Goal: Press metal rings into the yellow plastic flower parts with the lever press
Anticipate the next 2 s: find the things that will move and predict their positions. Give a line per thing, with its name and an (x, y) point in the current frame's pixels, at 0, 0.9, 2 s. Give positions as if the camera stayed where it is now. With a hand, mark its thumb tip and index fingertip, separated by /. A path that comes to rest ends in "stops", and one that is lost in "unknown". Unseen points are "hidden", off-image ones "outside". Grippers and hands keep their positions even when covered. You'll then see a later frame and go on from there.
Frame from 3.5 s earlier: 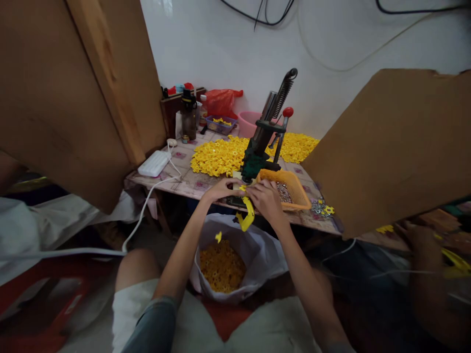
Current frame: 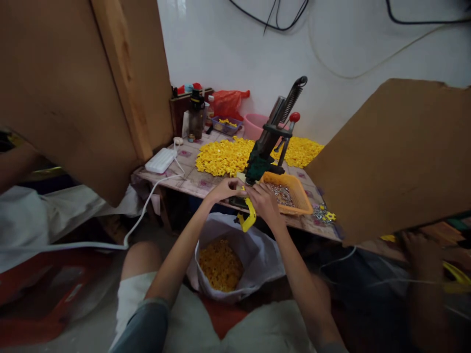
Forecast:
left hand: (245, 193)/(243, 189) (245, 193)/(240, 188) (246, 189)/(243, 176)
right hand: (248, 191)/(243, 187) (247, 192)/(242, 185) (310, 106)/(290, 115)

